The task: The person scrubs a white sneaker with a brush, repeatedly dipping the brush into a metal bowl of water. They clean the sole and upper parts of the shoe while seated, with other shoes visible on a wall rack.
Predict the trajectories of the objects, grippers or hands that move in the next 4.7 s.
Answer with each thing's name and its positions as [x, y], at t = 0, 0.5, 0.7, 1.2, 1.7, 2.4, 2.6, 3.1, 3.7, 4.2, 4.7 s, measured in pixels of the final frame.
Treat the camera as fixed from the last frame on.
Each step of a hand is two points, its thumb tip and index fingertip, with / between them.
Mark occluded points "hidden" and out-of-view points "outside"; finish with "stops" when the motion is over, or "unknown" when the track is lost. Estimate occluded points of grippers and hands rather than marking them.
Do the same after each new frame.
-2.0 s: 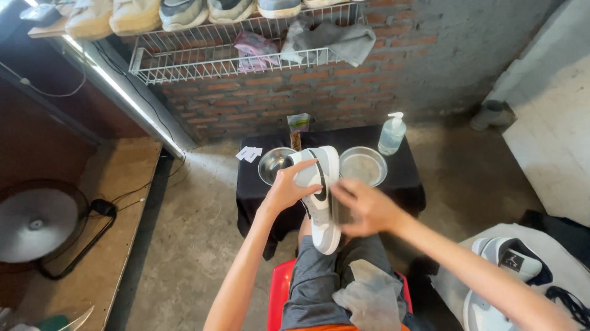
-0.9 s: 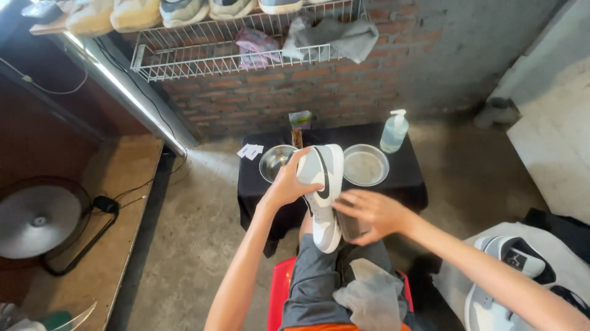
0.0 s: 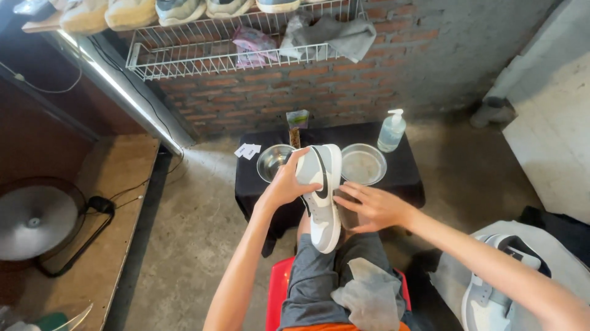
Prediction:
brown scrubbing brush: [348, 212] [348, 187] [346, 219] [349, 176] [345, 217] [345, 217] [349, 180] [343, 207] [341, 213] [348, 192] [350, 140]
right hand: [348, 231]/[334, 201] [344, 207]/[337, 169] [359, 235]/[334, 206] [345, 195]/[341, 161] [344, 240]/[333, 200] [347, 237]/[334, 206] [341, 201]/[339, 162] [337, 230]/[331, 188] [345, 233]/[329, 198] [341, 215]/[340, 171] [369, 134]/[353, 123]

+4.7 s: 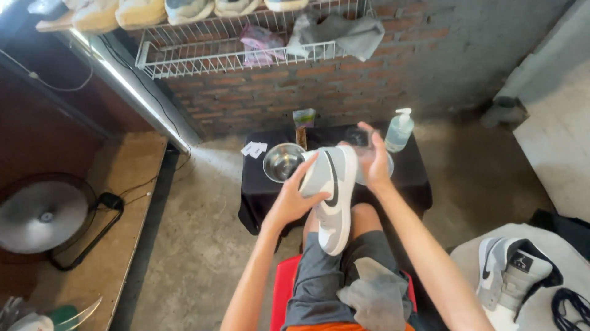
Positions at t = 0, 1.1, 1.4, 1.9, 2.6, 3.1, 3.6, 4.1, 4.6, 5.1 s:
white and grey sneaker with black swoosh: [333, 197] [329, 193] [323, 191] [322, 191] [327, 190] [324, 191] [331, 191] [326, 189] stops
brown scrubbing brush: [358, 141] [350, 190] [345, 211] [343, 235] [346, 237] [352, 211] [349, 246] [340, 230] [341, 228] [333, 260]
left hand: [333, 193]/[318, 149] [337, 189]/[339, 180] [326, 187]/[327, 175] [327, 188]/[310, 156] [330, 191]/[321, 163] [331, 193]/[302, 157] [334, 196]/[312, 155] [329, 191]/[301, 153] stops
right hand: [376, 135]/[361, 124] [340, 214]/[342, 171] [338, 232]/[336, 188] [338, 262]/[330, 214] [341, 260]/[332, 219] [340, 231]/[348, 185] [347, 268]/[334, 232] [326, 252]/[330, 210] [333, 246]/[333, 209] [331, 285]/[317, 244]

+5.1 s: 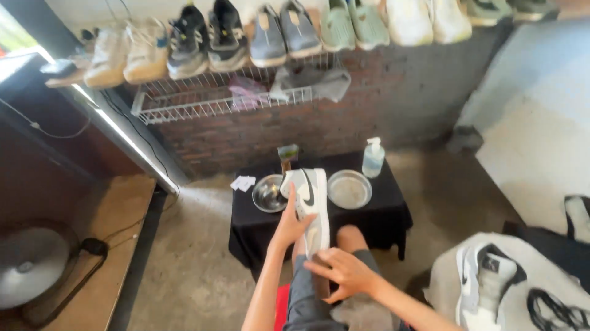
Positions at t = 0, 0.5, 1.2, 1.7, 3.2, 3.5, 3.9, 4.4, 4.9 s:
brown scrubbing brush: [322, 278] [328, 249] [331, 257] [325, 276] [337, 247] [338, 244] [337, 255] [340, 241] [336, 244]
right hand: [322, 302]/[306, 264] [320, 271]/[321, 230] [318, 278]/[327, 237] [326, 298]/[314, 265] [331, 269]/[324, 227] [332, 264]/[327, 221] [330, 281]/[321, 236] [333, 265]/[329, 222] [325, 265]/[328, 222]

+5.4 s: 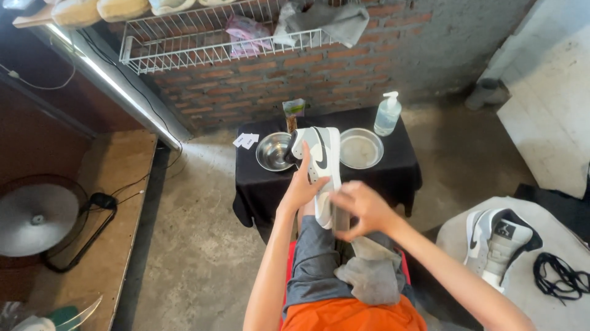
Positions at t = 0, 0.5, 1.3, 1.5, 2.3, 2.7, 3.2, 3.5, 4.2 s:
brown scrubbing brush: [341, 214] [342, 213] [335, 230] [334, 240] [345, 209] [348, 197] [349, 192] [346, 171] [352, 190]
right hand: [334, 237]/[327, 194] [329, 233]/[338, 189] [333, 252]/[326, 217] [331, 261]/[321, 230] [338, 233]/[332, 191] [339, 219]/[336, 176] [345, 217]/[336, 173] [339, 194]/[332, 151] [348, 215]/[338, 171]

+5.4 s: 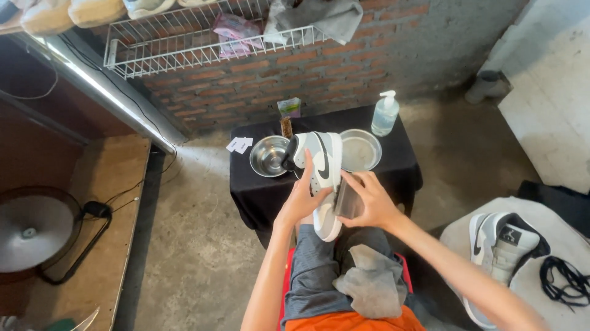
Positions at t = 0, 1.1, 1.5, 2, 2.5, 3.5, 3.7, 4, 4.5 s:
brown scrubbing brush: [348, 197] [342, 240] [334, 252] [341, 228] [337, 248] [343, 179] [344, 140] [347, 151] [345, 186]
right hand: [337, 222]/[340, 173] [331, 253]/[335, 212] [338, 276]/[321, 242] [329, 243]/[341, 210] [335, 269]/[323, 233] [337, 204]/[328, 160] [335, 162]/[335, 119] [338, 172]/[331, 128] [340, 210]/[328, 166]

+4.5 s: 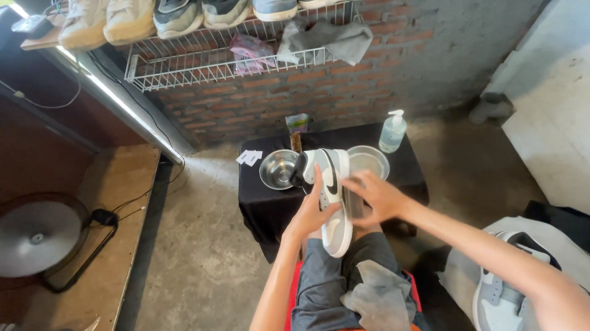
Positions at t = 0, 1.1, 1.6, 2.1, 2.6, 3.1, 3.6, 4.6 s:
brown scrubbing brush: [353, 200] [352, 195] [349, 184] [348, 235] [347, 248] [351, 253] [351, 149] [360, 153]
left hand: [342, 202]/[316, 159] [338, 202]/[312, 159] [337, 203]/[310, 162] [331, 199]/[305, 159] [331, 198]/[305, 158] [335, 203]/[309, 161] [338, 204]/[315, 161] [345, 206]/[329, 163]
right hand: [347, 225]/[337, 181] [350, 218]/[337, 177] [345, 205]/[337, 164] [339, 257]/[334, 211] [339, 271]/[338, 233] [351, 279]/[334, 237] [341, 169]/[342, 128] [350, 174]/[346, 132]

